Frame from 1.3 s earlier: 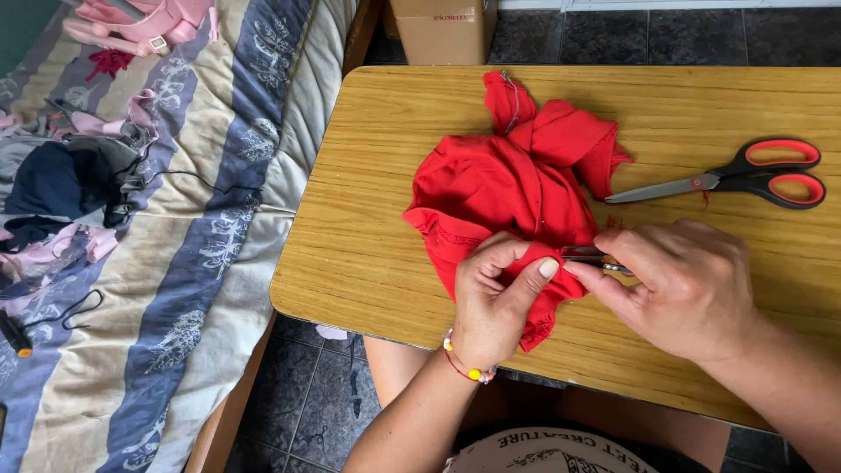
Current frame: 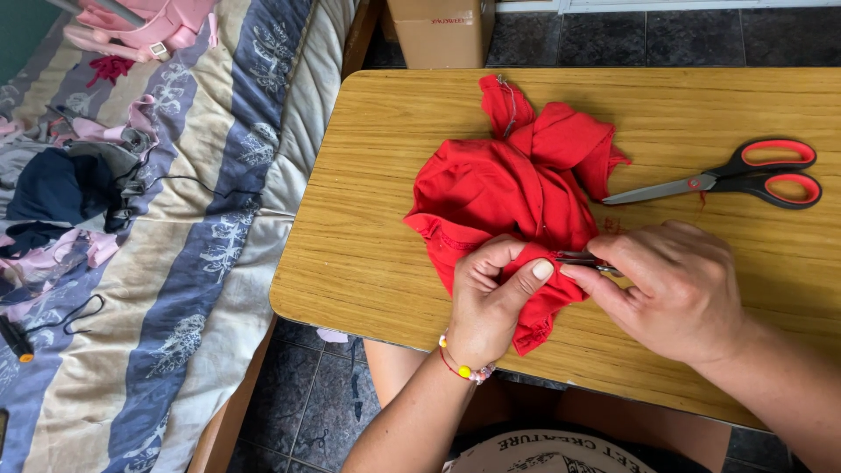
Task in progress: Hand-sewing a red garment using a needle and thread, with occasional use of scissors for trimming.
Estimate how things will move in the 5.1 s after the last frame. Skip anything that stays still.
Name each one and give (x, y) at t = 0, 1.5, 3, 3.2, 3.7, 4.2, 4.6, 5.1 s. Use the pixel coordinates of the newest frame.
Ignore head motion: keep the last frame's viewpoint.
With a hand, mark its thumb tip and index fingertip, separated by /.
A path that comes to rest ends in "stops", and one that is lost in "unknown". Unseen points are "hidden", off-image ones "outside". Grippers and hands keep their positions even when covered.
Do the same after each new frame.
small metal thread snips: (590, 263) (671, 248) (638, 253) (628, 257) (659, 227) (600, 258) (599, 258) (592, 262)
left hand: (549, 262)/(552, 267) (563, 265)/(566, 261) (544, 265)/(570, 256) (582, 277)/(578, 259) (565, 265)/(565, 260) (553, 260)/(559, 261) stops
right hand: (564, 267)/(595, 254) (616, 234)/(607, 235) (591, 252)/(584, 249) (595, 261)/(582, 254) (619, 216)/(618, 222) (572, 264)/(587, 239) stops

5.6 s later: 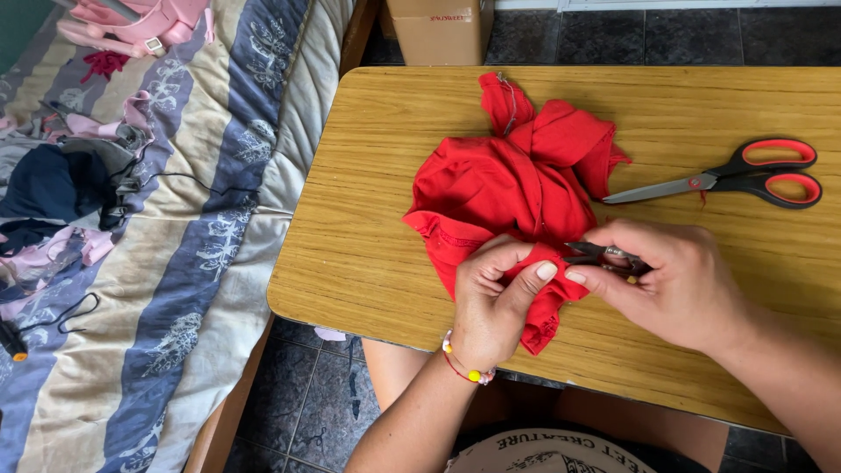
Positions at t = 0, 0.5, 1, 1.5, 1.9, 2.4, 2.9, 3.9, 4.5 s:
small metal thread snips: (610, 259) (628, 257) (674, 238) (713, 227) (696, 228) (602, 264) (635, 255) (668, 239) (803, 175)
left hand: (553, 262)/(559, 264) (556, 265)/(559, 261) (560, 263)/(565, 261) (549, 260)/(569, 252) (570, 266)/(562, 265) (554, 263)/(554, 259) (559, 264)/(570, 262) (564, 270)/(567, 269) (554, 272)/(556, 270)
right hand: (577, 278)/(583, 248) (578, 285)/(574, 239) (612, 229)/(617, 230) (651, 205)/(659, 211) (636, 208)/(641, 210) (579, 265)/(588, 233) (583, 260)/(582, 256) (615, 226)/(617, 227) (735, 138)/(752, 137)

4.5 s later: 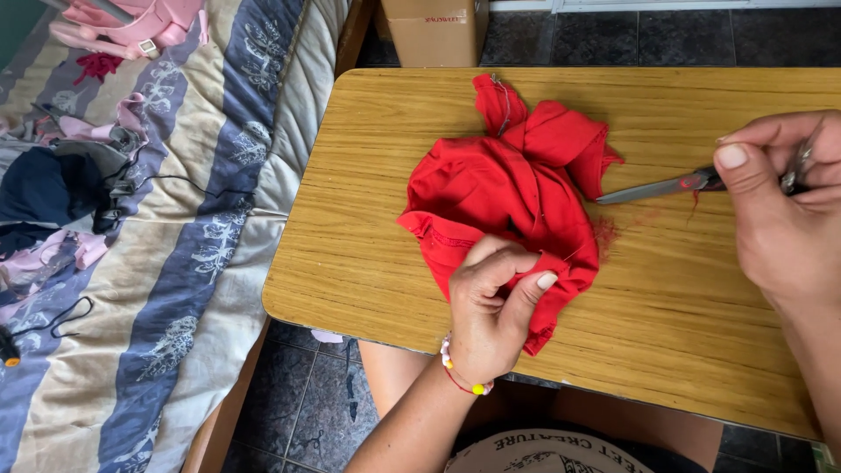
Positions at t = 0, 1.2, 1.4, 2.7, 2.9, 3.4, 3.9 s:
small metal thread snips: (795, 172) (786, 183) (807, 189) (595, 315) (590, 306) (589, 308) (582, 334)
right hand: (728, 136)/(745, 135) (716, 149)/(733, 149) (733, 150)/(746, 153) (575, 278)/(582, 272) (567, 272)/(576, 269) (587, 266)/(574, 280) (563, 301)/(575, 307)

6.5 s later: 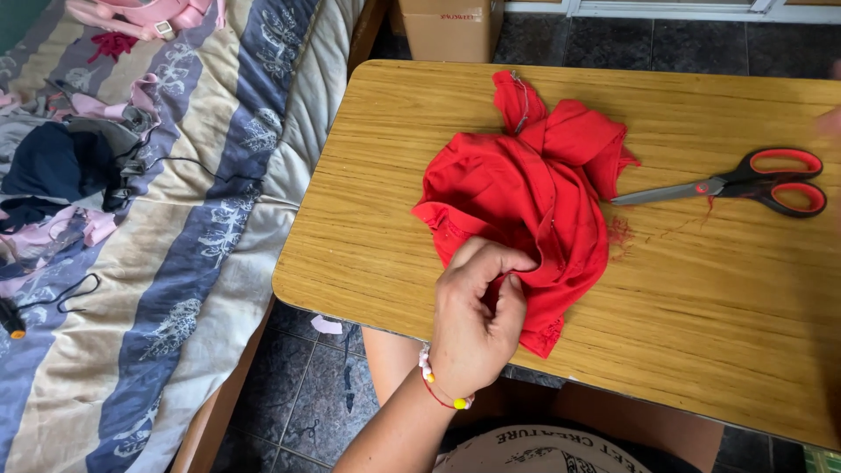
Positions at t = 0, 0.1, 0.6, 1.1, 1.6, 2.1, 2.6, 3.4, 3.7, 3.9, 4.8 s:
small metal thread snips: hidden (715, 241) (619, 274) (683, 231) (742, 222) (733, 238) (728, 185) (601, 262) (601, 263) (602, 271) (631, 268)
left hand: (504, 283)/(531, 272) (515, 282)/(536, 269) (561, 277)/(564, 279) (564, 275)/(561, 270) (561, 271)/(548, 268) (558, 269)/(553, 268) (560, 271)/(555, 269) (550, 267)/(552, 261) (552, 268)/(550, 262) (552, 267)/(553, 261) (559, 267)/(552, 268)
right hand: (759, 147)/(751, 132) (660, 230)/(659, 192) (582, 278)/(580, 267) (634, 235)/(629, 238) (670, 203)/(675, 201) (697, 207)/(684, 205) (664, 190)/(693, 147) (574, 272)/(594, 244) (573, 272)/(592, 246) (576, 282)/(591, 251) (820, 134)/(811, 121)

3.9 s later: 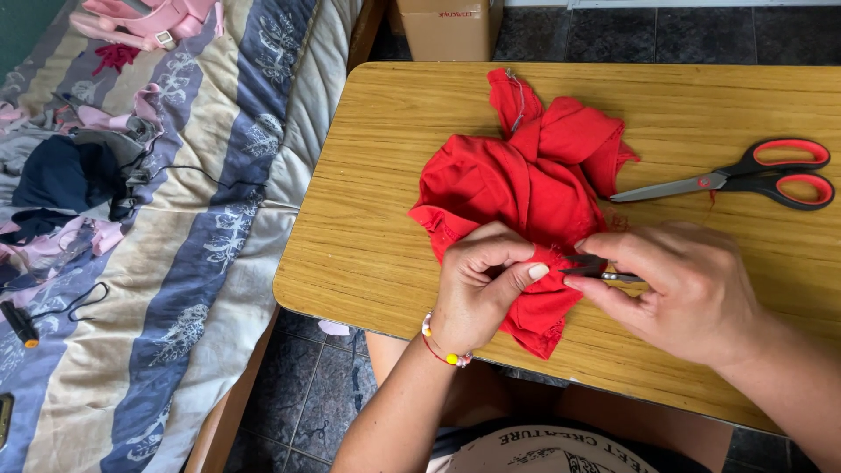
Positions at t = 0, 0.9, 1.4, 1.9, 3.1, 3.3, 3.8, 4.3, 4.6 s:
small metal thread snips: (598, 269) (627, 266) (645, 264) (641, 272) (637, 284) (631, 286) (614, 291) (639, 296) (622, 306)
left hand: (546, 266)/(548, 259) (554, 266)/(547, 267) (560, 270)/(556, 267) stops
right hand: (572, 281)/(587, 248) (828, 120)/(818, 106) (587, 266)/(581, 266) (590, 256)/(582, 260) (599, 254)/(588, 260) (592, 259)/(583, 261) (599, 254)/(590, 266) (589, 260)/(586, 259) (595, 258)/(583, 266)

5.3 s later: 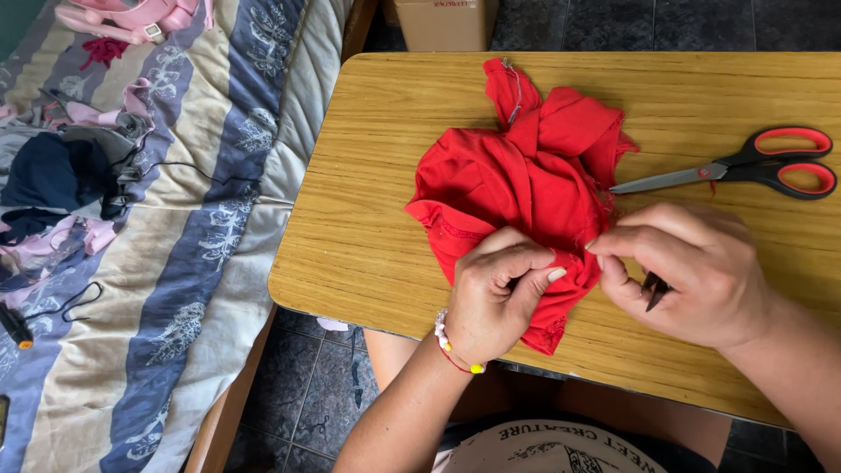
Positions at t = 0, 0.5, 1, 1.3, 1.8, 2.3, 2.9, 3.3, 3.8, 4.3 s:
small metal thread snips: (654, 288) (633, 296) (648, 285) (643, 289) (647, 292) (645, 308) (629, 318) (655, 307) (641, 308) (632, 308)
right hand: (606, 244)/(601, 248) (594, 249)/(590, 259) (583, 260)/(582, 251) (584, 255)/(583, 253) (604, 245)/(600, 258) (587, 260)/(586, 260) (585, 272)/(584, 263) (598, 258)/(595, 259) (581, 267)/(585, 263) (591, 260)/(592, 267)

